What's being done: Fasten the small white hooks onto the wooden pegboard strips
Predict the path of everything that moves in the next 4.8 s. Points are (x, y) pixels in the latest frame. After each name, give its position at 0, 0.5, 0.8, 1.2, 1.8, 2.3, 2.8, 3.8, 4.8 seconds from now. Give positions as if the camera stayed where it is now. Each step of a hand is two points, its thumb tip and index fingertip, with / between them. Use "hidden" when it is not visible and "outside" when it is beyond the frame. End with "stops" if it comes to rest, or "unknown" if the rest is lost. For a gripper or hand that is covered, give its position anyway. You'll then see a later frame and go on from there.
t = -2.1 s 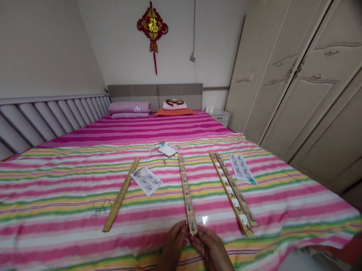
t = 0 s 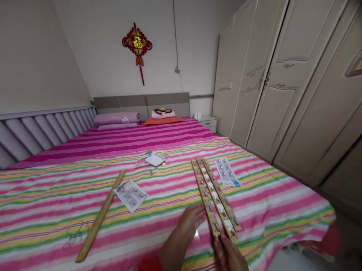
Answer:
bare wooden pegboard strip: (105, 209) (105, 209) (105, 209) (105, 209) (105, 209) (106, 209) (147, 215) (147, 222) (147, 222)
blister pack of hooks: (131, 195) (131, 195) (131, 196) (137, 201) (178, 211) (181, 213) (182, 213) (176, 249) outside
left hand: (203, 205)/(204, 202) (149, 205)/(147, 205) (131, 202)/(127, 201) (138, 202)/(136, 206) (117, 218)/(115, 211) (106, 212)/(106, 211) (148, 223)/(145, 216) (145, 220)/(154, 224) (150, 270)/(152, 257)

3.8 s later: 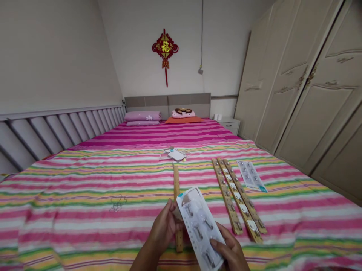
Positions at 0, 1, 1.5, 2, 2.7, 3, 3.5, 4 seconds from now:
blister pack of hooks: (201, 229) (199, 244) (200, 243) (197, 245) (200, 245) (200, 244) (196, 250) (198, 245)
left hand: (175, 199)/(182, 204) (182, 236)/(183, 228) (181, 217)/(187, 223) (182, 231)/(181, 219) (176, 228)/(175, 224) (181, 220)/(184, 211) (181, 228)/(179, 227) (176, 222)/(173, 224)
right hand: (212, 238)/(208, 221) (218, 255)/(211, 233) (217, 253)/(208, 229) (216, 257)/(206, 232) (216, 257)/(204, 234) (217, 254)/(206, 232) (216, 264)/(204, 240) (212, 256)/(200, 237)

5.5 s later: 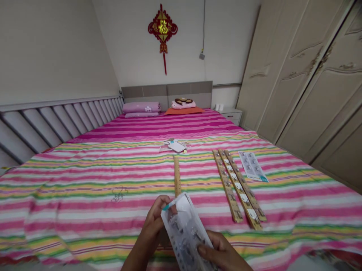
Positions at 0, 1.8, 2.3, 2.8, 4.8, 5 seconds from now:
blister pack of hooks: (187, 235) (192, 254) (193, 260) (193, 260) (208, 198) (208, 198)
left hand: (173, 210)/(169, 207) (177, 207)/(188, 227) (183, 216)/(190, 234) (183, 205)/(181, 228) (180, 136)/(183, 136) (187, 142)/(188, 143)
right hand: (202, 248)/(189, 244) (191, 228)/(191, 228) (185, 235)/(194, 245) (194, 228)/(198, 246) (211, 197)/(210, 197) (211, 193)/(212, 193)

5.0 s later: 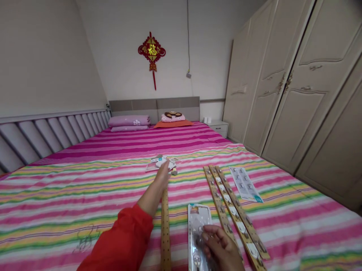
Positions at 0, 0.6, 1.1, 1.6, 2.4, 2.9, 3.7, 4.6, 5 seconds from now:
small clear adhesive hook: (199, 234) (188, 244) outside outside outside outside outside outside outside
left hand: (174, 164)/(175, 164) (185, 234)/(186, 230) (180, 255)/(185, 259) (178, 261)/(184, 263) (184, 270)/(189, 262) (181, 269)/outside (177, 268)/outside outside outside
right hand: (203, 232)/(204, 229) (190, 252)/(196, 248) (187, 269)/(189, 265) outside outside outside outside outside outside

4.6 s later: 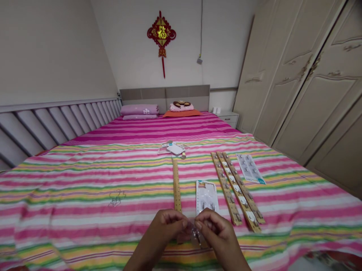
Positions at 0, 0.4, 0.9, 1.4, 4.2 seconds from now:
small clear adhesive hook: (196, 232) (197, 233) (197, 229) (192, 221) (195, 198)
left hand: (190, 219)/(191, 227) (190, 224)/(189, 228) (193, 217)/(191, 225) (191, 211)/(188, 219) (177, 149)/(177, 149)
right hand: (196, 222)/(197, 226) (197, 224)/(196, 225) (197, 218)/(196, 217) (198, 215)/(196, 212) (202, 193)/(198, 192)

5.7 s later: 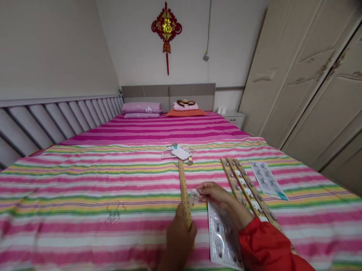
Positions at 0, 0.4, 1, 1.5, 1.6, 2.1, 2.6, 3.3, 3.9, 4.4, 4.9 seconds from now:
blister pack of hooks: (224, 236) (224, 236) (224, 236) (224, 236) (224, 236) (224, 236) (224, 236) (224, 236) (215, 226) (223, 233) (221, 250)
small clear adhesive hook: (194, 196) (191, 180) (183, 171) stops
right hand: (197, 191)/(197, 189) (192, 172)/(191, 173) (183, 165)/(182, 166) stops

